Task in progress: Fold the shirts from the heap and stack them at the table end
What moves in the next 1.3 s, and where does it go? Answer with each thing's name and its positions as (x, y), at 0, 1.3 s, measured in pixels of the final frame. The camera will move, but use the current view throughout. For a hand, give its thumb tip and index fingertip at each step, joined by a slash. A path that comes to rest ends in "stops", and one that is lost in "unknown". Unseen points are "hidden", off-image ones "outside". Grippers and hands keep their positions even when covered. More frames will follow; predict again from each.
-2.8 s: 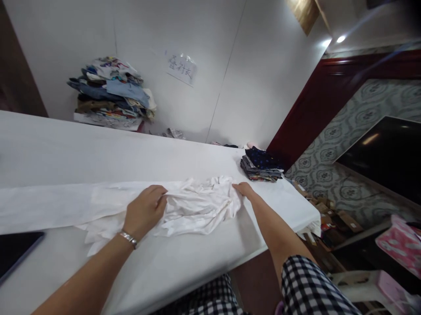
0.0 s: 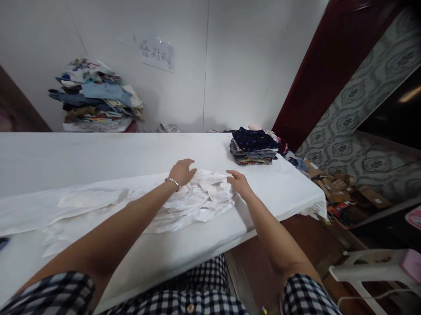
left hand: (198, 172)/(197, 166) (217, 175)/(218, 168)
right hand: (227, 179)/(225, 173) (201, 178)/(201, 175)

